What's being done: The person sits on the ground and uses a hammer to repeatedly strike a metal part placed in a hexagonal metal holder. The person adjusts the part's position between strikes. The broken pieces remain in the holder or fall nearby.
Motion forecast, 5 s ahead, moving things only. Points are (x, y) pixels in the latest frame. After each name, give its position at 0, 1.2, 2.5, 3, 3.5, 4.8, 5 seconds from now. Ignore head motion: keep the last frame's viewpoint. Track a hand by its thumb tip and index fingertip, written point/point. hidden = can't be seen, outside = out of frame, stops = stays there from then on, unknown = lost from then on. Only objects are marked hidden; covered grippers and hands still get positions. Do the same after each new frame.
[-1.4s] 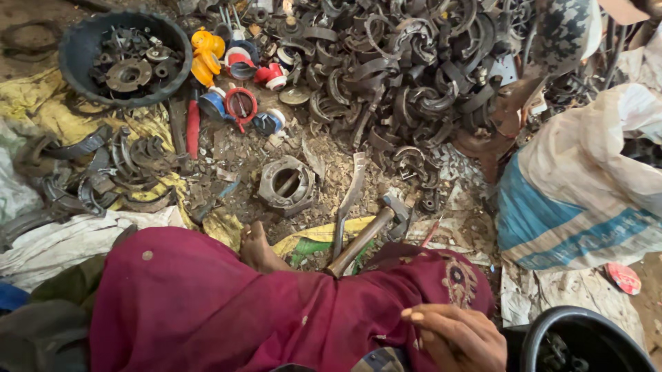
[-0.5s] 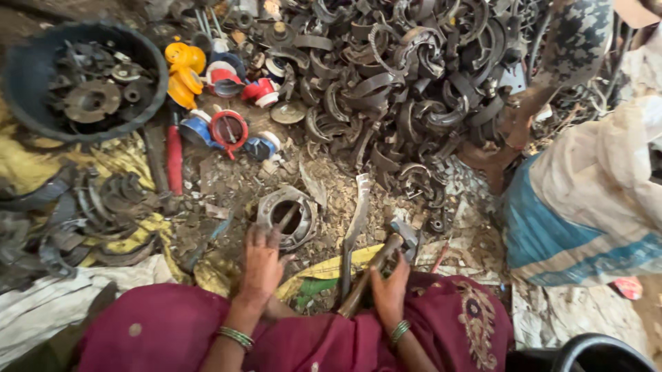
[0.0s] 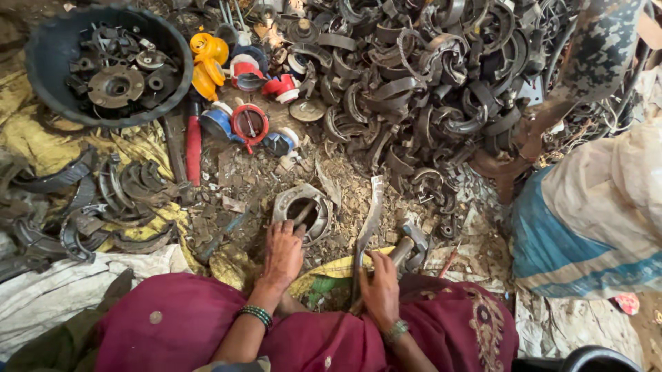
wooden-handled hammer: (393, 258) (407, 261) (356, 250) (371, 240) (437, 237) (398, 245) (409, 244)
left hand: (306, 248)/(303, 226) (312, 247)/(309, 224) (304, 244)/(303, 232) (305, 239)/(306, 228) (311, 242)/(306, 229) (310, 235)/(307, 220) (307, 234)/(304, 219)
right hand: (363, 268)/(377, 250) (393, 287)/(401, 273) (353, 276)/(367, 251) (358, 260)/(371, 244) (408, 251)/(432, 242) (383, 266)/(400, 249) (386, 266)/(404, 254)

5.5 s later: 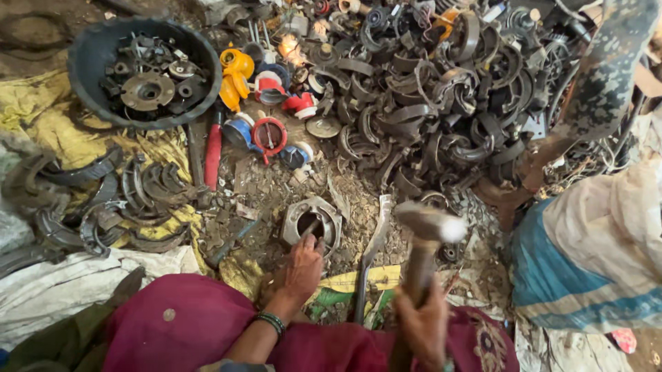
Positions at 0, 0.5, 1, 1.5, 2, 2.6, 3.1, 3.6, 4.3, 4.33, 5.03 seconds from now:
wooden-handled hammer: (422, 267) (365, 274) (437, 282) (460, 268) (382, 261) (370, 266) (482, 260) (427, 237) (421, 250) (435, 249) (441, 259)
left hand: (319, 244)/(312, 234) (320, 250)/(320, 240) (318, 260)/(318, 246) (321, 263)/(319, 244) (318, 256)/(317, 244) (316, 259)/(314, 248) (317, 254)/(316, 246) (319, 248)/(318, 244) (318, 255)/(321, 241) (318, 256)/(321, 242) (327, 256)/(322, 240)
right hand: (398, 293)/(412, 282) (360, 301)/(369, 283) (403, 289)/(413, 284) (425, 283)/(445, 268) (375, 291)/(386, 276) (362, 288)/(371, 274) (429, 260)/(443, 250) (400, 257)/(416, 247) (397, 273)/(415, 259) (406, 271)/(425, 258) (416, 280)/(432, 268)

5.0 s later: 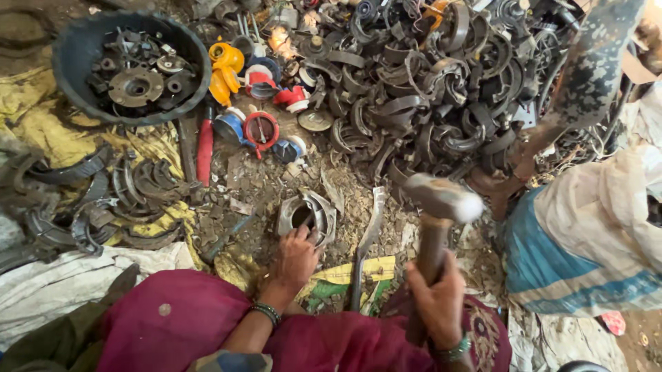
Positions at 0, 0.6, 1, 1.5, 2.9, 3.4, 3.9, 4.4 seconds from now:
wooden-handled hammer: (432, 248) (389, 267) (398, 268) (391, 265) (339, 253) (405, 228) (423, 251) (445, 280)
small curved metal brake shoe: (312, 235) (315, 240) (314, 227) (313, 211) (311, 209) (304, 204) (313, 207) (316, 226)
left hand: (322, 250)/(316, 234) (324, 244)/(320, 231) (308, 234)/(327, 207) (308, 218)/(318, 205) (294, 218)/(297, 219) (294, 206)/(296, 195) (290, 212)/(298, 197) (306, 239)/(302, 220)
right hand: (409, 269)/(424, 257) (382, 282)/(390, 274) (386, 282)/(388, 279) (383, 285)/(389, 279) (353, 281)/(363, 262) (411, 244)/(413, 240) (410, 257)/(418, 259) (345, 281)/(362, 279)

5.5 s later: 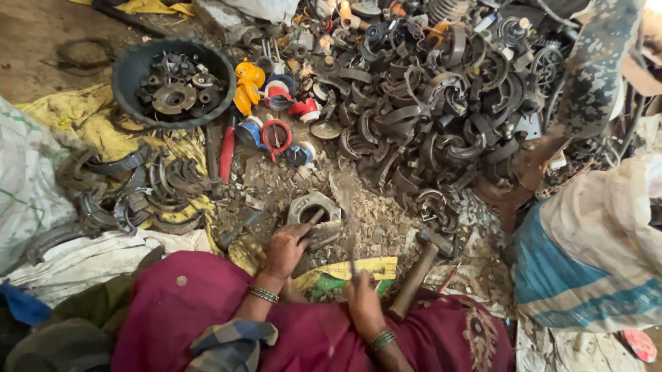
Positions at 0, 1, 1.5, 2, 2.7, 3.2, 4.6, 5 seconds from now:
long curved metal blade: (351, 240) (517, 251) (537, 250) (483, 200) (536, 243) (471, 199) (343, 232) (483, 209)
right hand: (351, 285)/(354, 283) (397, 267)/(395, 265) (413, 268)/(413, 263) (412, 257)/(412, 256) (407, 264)/(409, 260) (406, 264)/(406, 263) (361, 278)/(370, 277) (407, 270)/(408, 265)

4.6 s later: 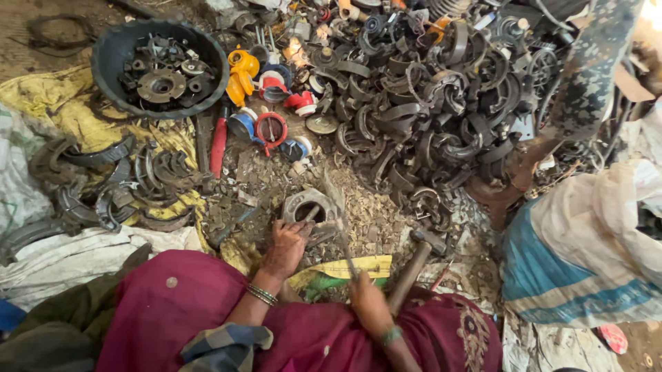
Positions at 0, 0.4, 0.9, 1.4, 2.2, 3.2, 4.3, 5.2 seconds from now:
long curved metal blade: (342, 232) (487, 216) (405, 212) (386, 213) (537, 276) (435, 207) (380, 215) (399, 227)
right hand: (356, 277)/(365, 276) (405, 271)/(405, 265) (383, 275)/(383, 271) (374, 275)/(377, 275) (409, 265)/(401, 267) (398, 263)/(395, 264) (372, 279)/(372, 281) (365, 274)/(366, 278)

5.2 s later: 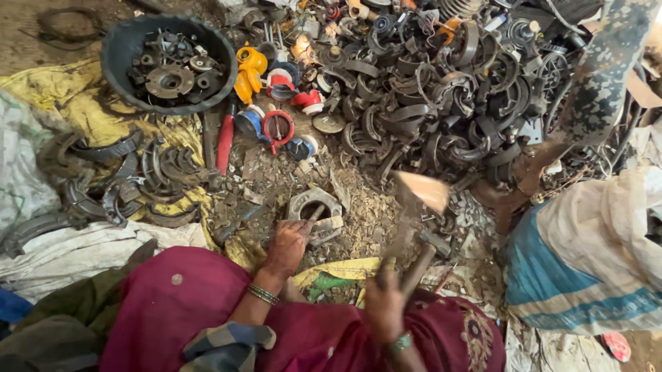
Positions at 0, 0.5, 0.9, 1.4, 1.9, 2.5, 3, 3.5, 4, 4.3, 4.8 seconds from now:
long curved metal blade: (403, 229) (486, 257) (406, 214) (341, 229) (374, 222) (390, 228) (368, 228) (358, 241) stops
left hand: (307, 233)/(311, 222) (307, 235)/(308, 225) (307, 236)/(309, 220) (302, 239)/(306, 226) (302, 238)/(304, 223) (298, 236)/(302, 221) (307, 239)/(299, 217) (314, 231)/(316, 226) (322, 222)/(308, 215) (309, 224)/(305, 223) (308, 221)/(307, 221)
right hand: (368, 276)/(368, 279) (397, 273)/(396, 267) (392, 279)/(392, 278) (349, 293)/(357, 290) (365, 283)/(369, 281) (368, 274)/(369, 275) (362, 277)/(363, 282) (353, 278)/(357, 283) stops

